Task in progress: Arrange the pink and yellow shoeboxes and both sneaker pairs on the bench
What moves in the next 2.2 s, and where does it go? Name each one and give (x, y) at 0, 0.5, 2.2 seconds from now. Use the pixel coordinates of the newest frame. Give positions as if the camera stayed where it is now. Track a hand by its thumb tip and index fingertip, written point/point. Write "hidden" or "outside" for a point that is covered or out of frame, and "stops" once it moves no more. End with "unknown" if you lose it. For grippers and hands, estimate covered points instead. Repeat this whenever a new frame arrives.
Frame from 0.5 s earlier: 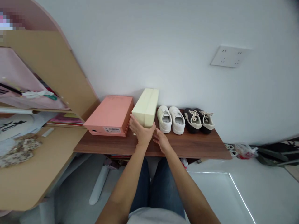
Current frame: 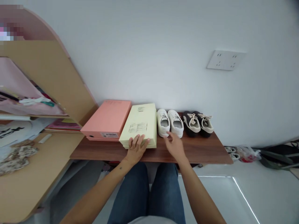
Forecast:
white sneaker (right foot): (176, 123) (181, 119) (183, 127)
black sneaker (left foot): (191, 123) (191, 123) (199, 120)
black sneaker (right foot): (204, 124) (204, 124) (209, 119)
left hand: (144, 146)/(150, 139) (172, 129)/(169, 124) (204, 139)/(198, 127)
right hand: (165, 135)/(165, 130) (182, 127)/(183, 129) (220, 126)/(222, 126)

